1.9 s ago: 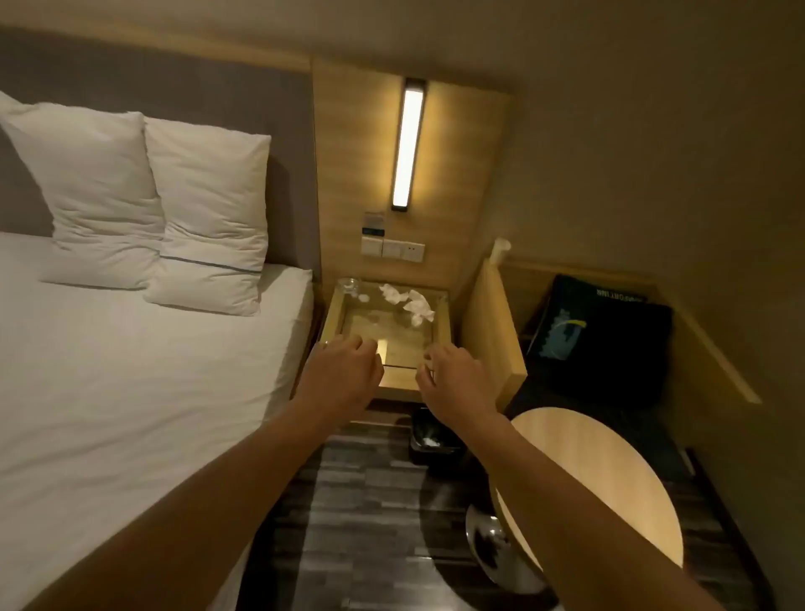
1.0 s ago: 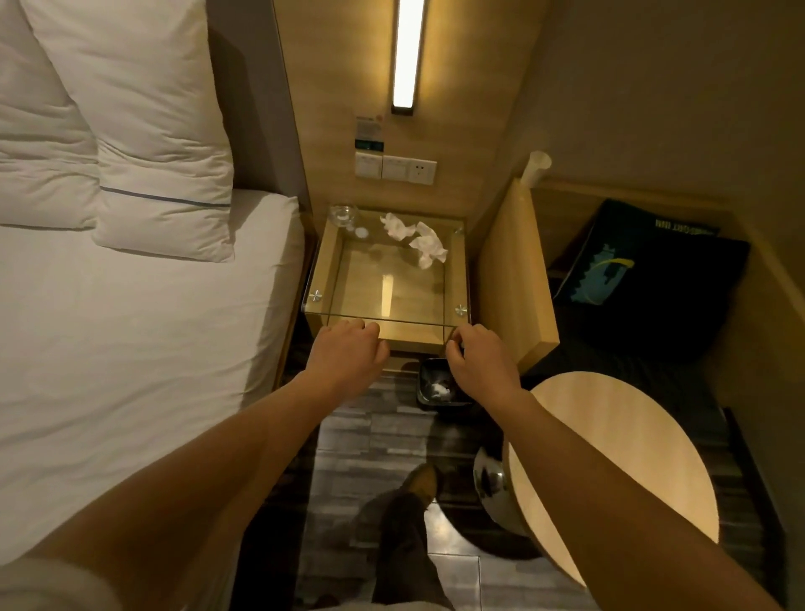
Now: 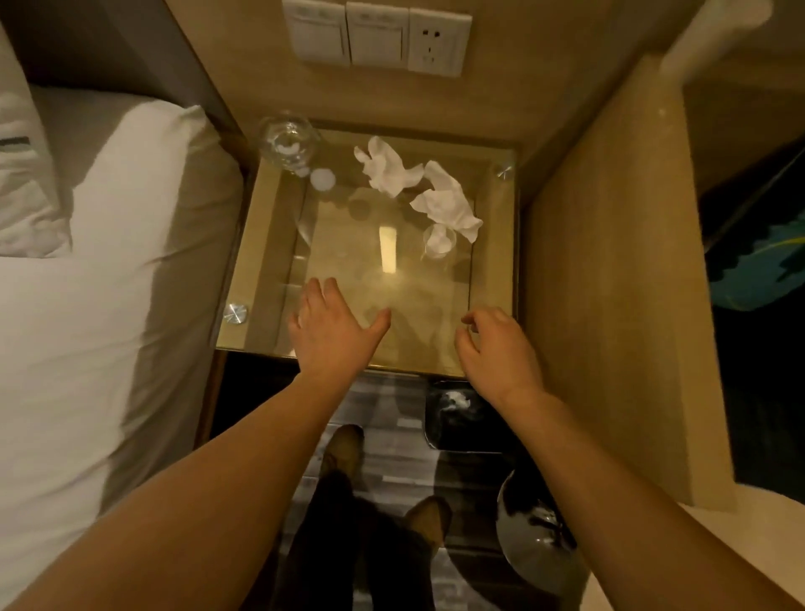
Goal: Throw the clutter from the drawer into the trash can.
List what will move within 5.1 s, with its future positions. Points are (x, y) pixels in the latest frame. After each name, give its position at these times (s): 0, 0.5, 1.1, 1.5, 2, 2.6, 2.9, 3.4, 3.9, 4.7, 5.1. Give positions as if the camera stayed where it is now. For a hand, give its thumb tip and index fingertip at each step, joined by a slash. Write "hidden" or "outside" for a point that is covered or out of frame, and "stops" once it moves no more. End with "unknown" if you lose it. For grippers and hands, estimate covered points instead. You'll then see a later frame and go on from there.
small clear plastic cup stuffed with tissue: (439, 241) (439, 241) (459, 269) (494, 400) hidden hidden hidden hidden hidden hidden hidden
crumpled white tissue: (447, 203) (447, 203) (447, 203) (447, 203) (447, 203) (438, 193) (441, 210) (500, 356) (475, 413) (448, 396) (448, 396)
crumpled white tissue: (387, 169) (387, 169) (387, 169) (387, 169) (387, 169) (387, 169) (387, 169) (387, 169) (387, 169) (380, 163) (377, 181)
left hand: (386, 306)/(329, 279) (376, 292)/(316, 263) (377, 292)/(315, 264) (378, 293)/(315, 265) (378, 292)/(315, 264) (378, 291)/(316, 262) (377, 293)/(316, 264) stops
right hand: (460, 325)/(462, 321) (428, 260)/(459, 248) (435, 270)/(465, 256) (471, 397)/(502, 388) (487, 390)/(512, 377) (429, 208)/(444, 181) (442, 222)/(446, 214) (492, 362)/(493, 361) (485, 415)/(491, 416) (383, 174)/(400, 155) (367, 185)/(377, 198)

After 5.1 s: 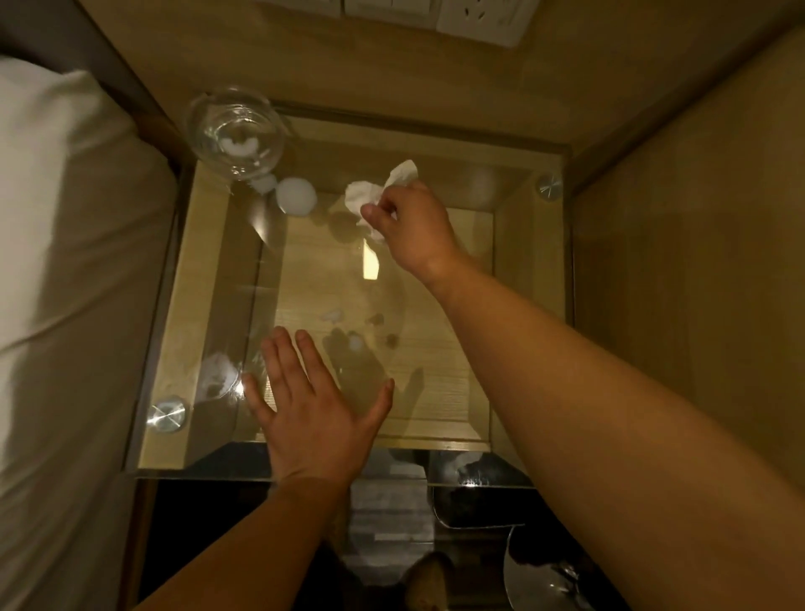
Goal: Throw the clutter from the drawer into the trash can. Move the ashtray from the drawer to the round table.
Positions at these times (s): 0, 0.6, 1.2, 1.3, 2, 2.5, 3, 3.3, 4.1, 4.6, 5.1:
crumpled white tissue: (377, 198) (520, 405) (476, 480) (473, 475) (466, 464) stops
round clear glass ashtray: (237, 134) (237, 134) (237, 134) (237, 134) (237, 134) (237, 134) (241, 135) (239, 120) (584, 529) outside outside
left hand: (383, 378)/(292, 335) (390, 376)/(292, 333) (389, 376)/(293, 333) (387, 376)/(293, 332) (330, 377)/(301, 343) (181, 141)/(175, 161) (208, 156)/(208, 168) (201, 142)/(205, 162) (557, 557)/(542, 515) outside outside
right hand: (367, 207)/(380, 226) (548, 422)/(558, 456) (518, 511)/(506, 518) (525, 509)/(512, 515) (465, 317)/(456, 311) (303, 135)/(312, 153) (280, 136)/(273, 145) (291, 132)/(274, 144) (655, 593)/(631, 586) outside outside

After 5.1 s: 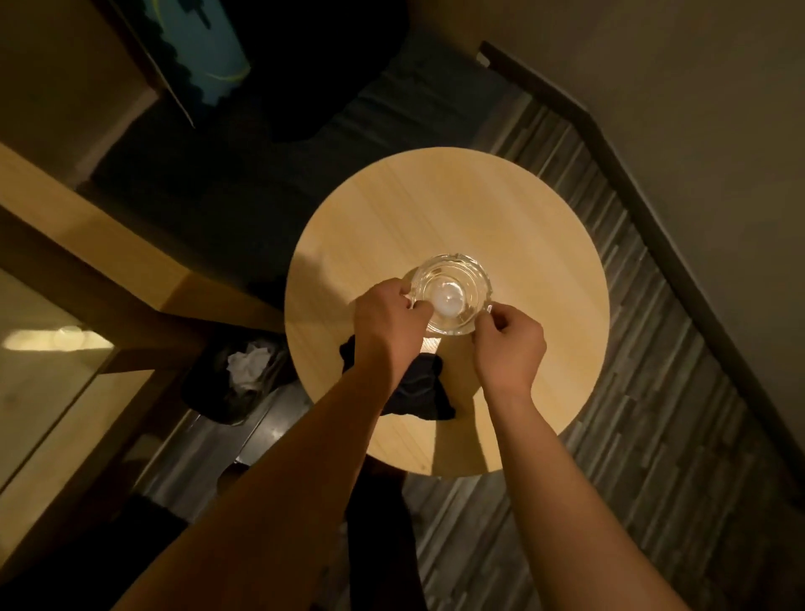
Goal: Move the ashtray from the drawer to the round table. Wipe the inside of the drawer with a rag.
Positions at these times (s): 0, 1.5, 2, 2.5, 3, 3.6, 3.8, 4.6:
black cloth rag: (413, 384) (369, 397) (112, 459) outside outside outside outside outside
left hand: (420, 308)/(414, 311) (349, 384)/(339, 365) (42, 461)/(7, 453) outside outside outside outside outside
right hand: (489, 319)/(478, 332) (376, 385)/(380, 394) (105, 435)/(112, 427) outside outside outside outside outside

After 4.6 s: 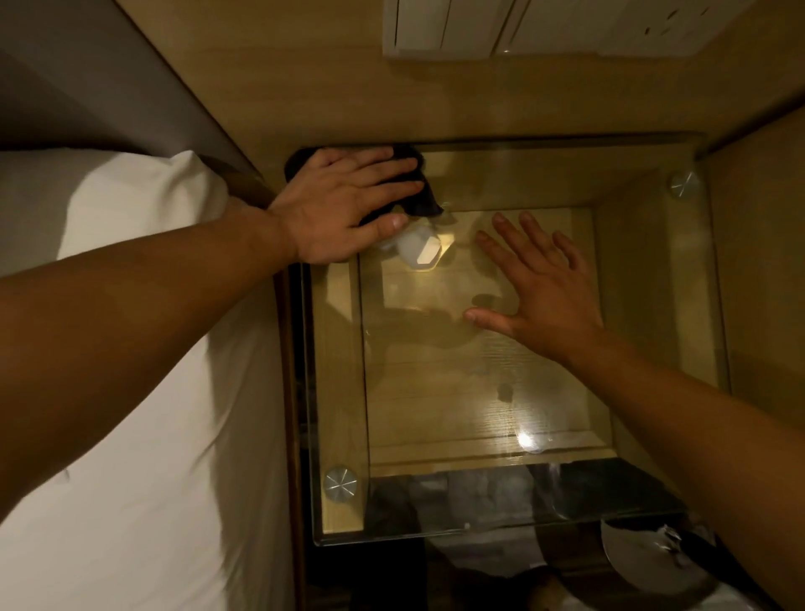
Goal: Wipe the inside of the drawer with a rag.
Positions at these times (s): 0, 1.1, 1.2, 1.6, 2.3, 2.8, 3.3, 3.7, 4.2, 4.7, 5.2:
black cloth rag: (375, 180) (377, 350) (378, 364) (382, 408) (386, 480) (395, 519) outside (564, 504) (443, 195) (405, 182) (424, 225)
left hand: (405, 215)/(418, 177) (415, 411)/(412, 336) (416, 427)/(413, 350) (418, 466)/(415, 391) (436, 567)/(419, 456) (382, 571)/(424, 506) outside/(541, 556) (583, 497)/(532, 395) (409, 366)/(383, 304) stops
right hand: (468, 308)/(487, 231) (468, 309)/(487, 233) (468, 310)/(486, 235) (485, 462)/(521, 338) (483, 473)/(527, 355) (499, 496)/(521, 383) outside/(559, 519) (529, 454)/(525, 384) (446, 212)/(407, 143) (412, 205)/(377, 164) (434, 243)/(402, 208)

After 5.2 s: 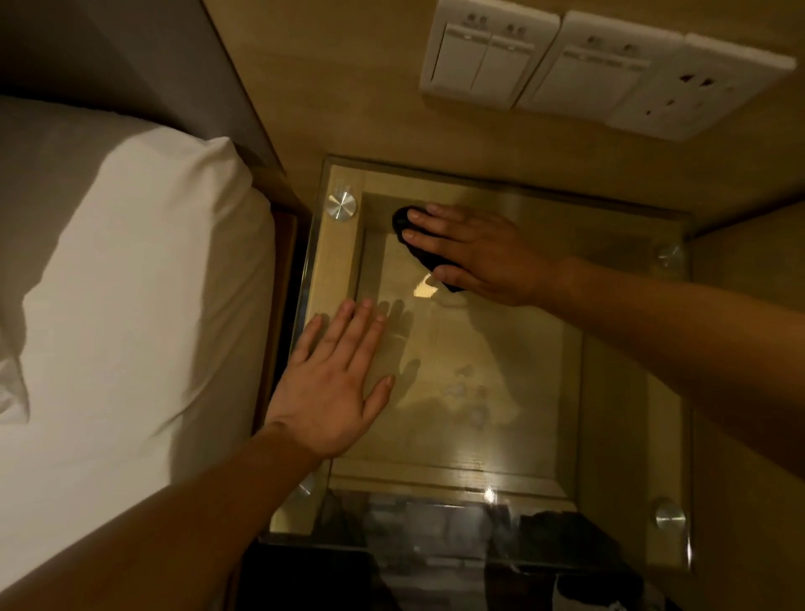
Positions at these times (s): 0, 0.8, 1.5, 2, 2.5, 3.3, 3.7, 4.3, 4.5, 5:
black cloth rag: (428, 246) (426, 360) (418, 458) (404, 526) (488, 605) (504, 211) (500, 209) (508, 268) (511, 300) (517, 376)
left hand: (385, 373)/(373, 314) (388, 374)/(375, 312) (390, 375)/(376, 312) (394, 379)/(378, 313) (475, 388)/(465, 323) (472, 380)/(459, 321) stops
right hand: (434, 264)/(411, 227) (443, 385)/(410, 351) (438, 493)/(406, 453) (429, 558)/(391, 532) outside/(465, 577) (521, 240)/(502, 200) (514, 238)/(492, 201) (524, 299)/(502, 263) (529, 332)/(507, 296) (536, 407)/(515, 371)

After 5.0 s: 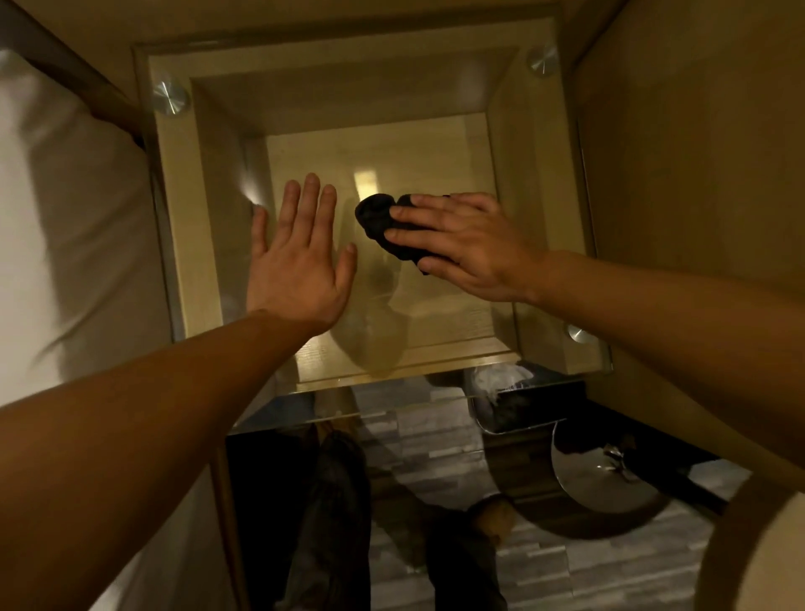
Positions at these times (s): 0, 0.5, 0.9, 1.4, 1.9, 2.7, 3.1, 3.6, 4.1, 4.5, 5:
black cloth rag: (395, 227) (412, 301) (425, 349) (446, 409) (586, 218) (482, 23) (481, 44) (483, 118) (498, 213) (514, 287) (521, 341)
left hand: (349, 239)/(322, 186) (350, 239)/(323, 185) (350, 241)/(322, 185) (351, 240)/(323, 184) (441, 232)/(418, 177) stops
right hand: (421, 252)/(394, 223) (437, 333)/(411, 298) (449, 386)/(421, 347) (485, 431)/(441, 416) (593, 231)/(576, 189) (489, 47)/(468, 14) (489, 66)/(469, 38) (495, 141)/(474, 110) (512, 237)/(491, 207) (527, 317)/(507, 284) (546, 365)/(519, 345)

